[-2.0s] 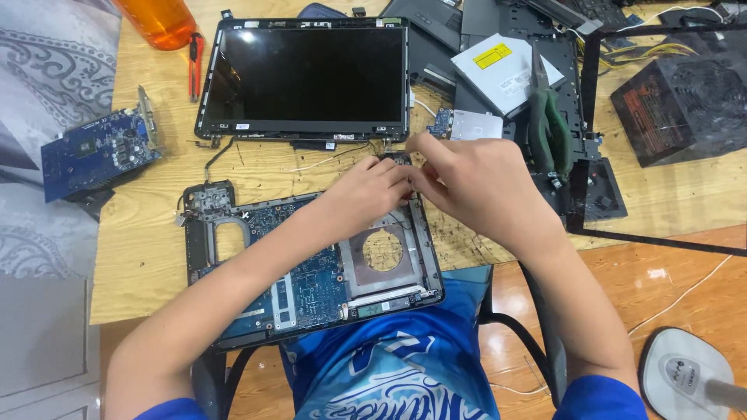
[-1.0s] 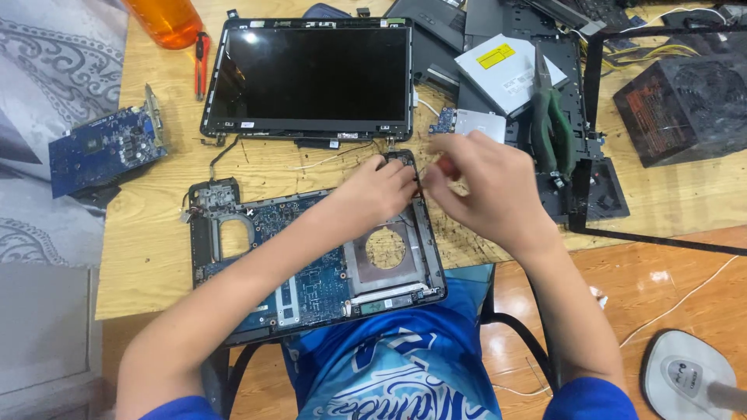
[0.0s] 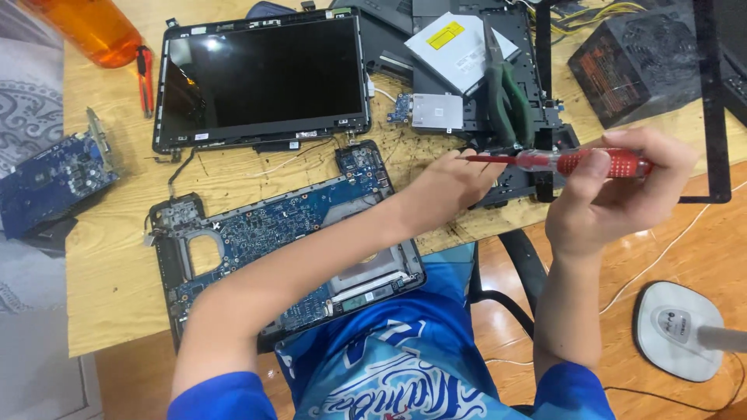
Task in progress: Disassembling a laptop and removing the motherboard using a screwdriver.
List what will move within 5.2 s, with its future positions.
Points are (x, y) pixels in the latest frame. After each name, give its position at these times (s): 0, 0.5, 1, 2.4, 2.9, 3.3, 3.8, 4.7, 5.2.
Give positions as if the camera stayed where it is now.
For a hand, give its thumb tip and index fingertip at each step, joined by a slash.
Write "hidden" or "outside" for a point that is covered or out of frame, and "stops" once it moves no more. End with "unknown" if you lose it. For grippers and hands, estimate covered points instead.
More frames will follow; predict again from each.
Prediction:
red-handled screwdriver: (560, 162) (421, 137) (403, 152) (382, 146) (379, 140) (383, 141) (378, 143) stops
left hand: (471, 189)/(500, 158) (368, 208)/(370, 186) (365, 210)/(368, 194) (372, 180)/(371, 169) (372, 180)/(374, 168) (372, 179)/(372, 168) (371, 188)/(368, 181) (369, 189)/(363, 181) (370, 185)/(362, 179)
right hand: (600, 145)/(618, 144) (419, 131)/(430, 115) (405, 152)/(412, 133) (383, 127)/(372, 99) (375, 133)/(373, 117) (356, 146)/(370, 121) (368, 145)/(362, 121) (366, 152)/(360, 116) (368, 139)/(361, 121)

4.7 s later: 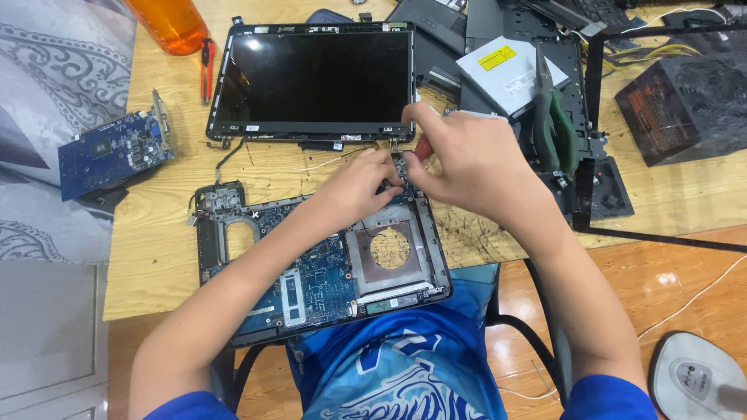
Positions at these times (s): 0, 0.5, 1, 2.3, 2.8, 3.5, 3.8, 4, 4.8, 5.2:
red-handled screwdriver: (423, 149) (419, 149) (423, 145) (591, 183) (612, 184) (485, 230) (475, 253) (471, 258) (521, 254) (517, 233)
left hand: (399, 195)/(394, 187) (400, 191)/(393, 185) (403, 190)/(407, 178) (432, 194)/(438, 183) (467, 206)/(477, 190) (387, 220)/(388, 191) (395, 254)/(420, 217) (388, 255)/(410, 216) stops
right hand: (410, 158)/(410, 122) (414, 145)/(410, 127) (408, 149)/(421, 132) (615, 178)/(627, 167) (625, 174)/(655, 163) (488, 238)/(512, 225) (480, 257)/(498, 248) (471, 264)/(486, 261) (515, 265)/(544, 258) (507, 241)/(519, 248)

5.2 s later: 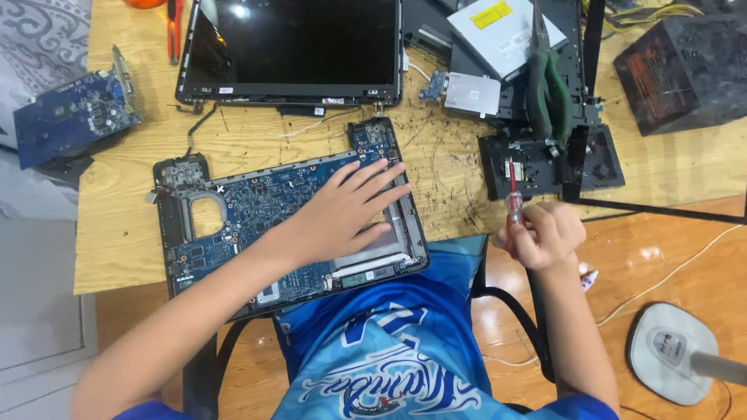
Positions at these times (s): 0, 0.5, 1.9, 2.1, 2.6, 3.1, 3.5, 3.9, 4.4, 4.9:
red-handled screwdriver: (515, 207) (491, 210) (403, 227) (387, 223) (383, 220) (382, 217) (382, 214) (383, 217) (366, 229) (359, 232)
left hand: (386, 227)/(405, 184) (387, 227)/(408, 184) (350, 184)/(333, 149) (353, 183)/(334, 153) (354, 183)/(335, 150) (287, 238)/(270, 183) (250, 307)/(208, 239) (271, 298)/(228, 236) (274, 287)/(224, 238) (270, 277)/(229, 236)
right hand: (504, 215)/(516, 222) (466, 221)/(475, 232) (403, 246)/(397, 221) (389, 247)/(381, 223) (384, 241)/(378, 219) (384, 238)/(377, 219) (384, 236)/(376, 216) (385, 235)/(378, 218) (375, 248)/(361, 233) (372, 252)/(358, 239)

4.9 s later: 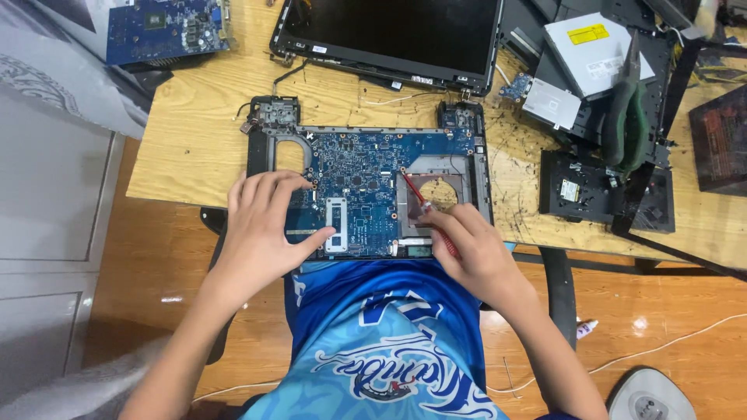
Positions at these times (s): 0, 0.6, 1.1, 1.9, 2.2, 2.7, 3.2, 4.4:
red-handled screwdriver: (428, 213) (429, 220) (428, 218) (427, 216) (426, 216) (436, 235) (426, 218) (505, 206)
blue laptop motherboard: (357, 189) (360, 188) (358, 187) (363, 191) (363, 191) (377, 199) (315, 129) (332, 146)
left hand: (331, 234)/(305, 183) (335, 260)/(316, 184) (342, 264)/(330, 183) (353, 265)/(331, 194) (344, 268)/(329, 203) (352, 282)/(336, 203) (306, 242)/(310, 154) (243, 156)/(331, 140)
right hand: (435, 236)/(426, 220) (434, 239)/(427, 223) (434, 240)/(428, 224) (428, 239)/(422, 220) (427, 243)/(420, 223) (430, 243)/(425, 216) (427, 243)/(420, 225) (496, 216)/(498, 207)

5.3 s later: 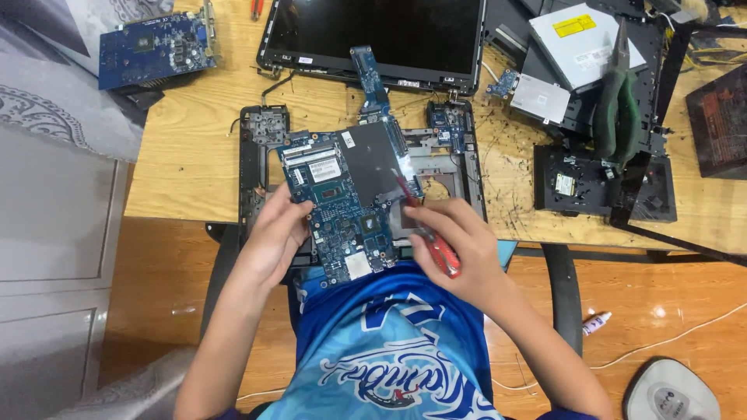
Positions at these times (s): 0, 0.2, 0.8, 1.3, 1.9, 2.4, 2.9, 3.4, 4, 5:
red-handled screwdriver: (426, 226) (410, 218) (400, 218) (416, 212) (427, 215) (428, 214) (427, 218) (427, 217) (424, 212) (424, 242)
left hand: (310, 203)/(321, 173) (308, 200)/(304, 162) (292, 189)/(300, 163) (294, 192)/(301, 170) (292, 190)/(298, 167) (296, 190)/(295, 155) (296, 191)/(294, 156) (296, 190)/(294, 156) (297, 192)/(297, 157) (291, 192)/(297, 163)
right hand: (415, 237)/(411, 211) (401, 231)/(398, 198) (394, 233)/(401, 215) (406, 226)/(416, 211) (418, 224)/(427, 212) (419, 225)/(430, 214) (416, 228)/(426, 219) (418, 224)/(424, 216) (413, 220)/(422, 211) (420, 243)/(426, 239)

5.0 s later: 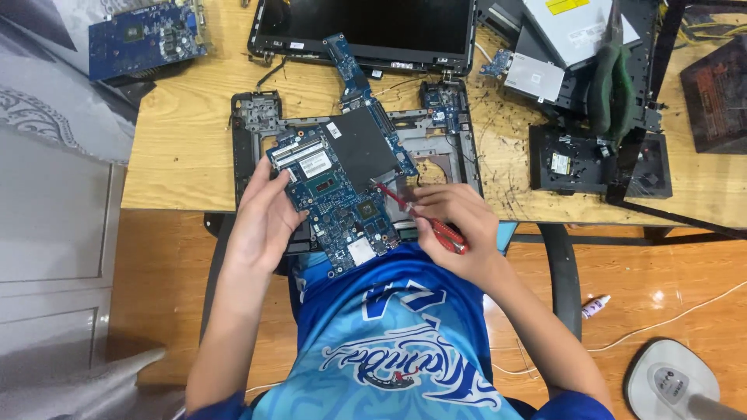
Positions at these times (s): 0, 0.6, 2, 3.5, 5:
red-handled screwdriver: (421, 218) (428, 220) (463, 183) (436, 189) (435, 186)
left hand: (287, 172)/(292, 143) (287, 171)/(292, 143) (277, 168)/(273, 130) (357, 190)/(366, 170) (357, 198)/(375, 166)
right hand: (418, 219)/(423, 215) (425, 220)/(431, 219) (447, 167)/(448, 177) (419, 170)/(428, 183) (420, 166)/(424, 179)

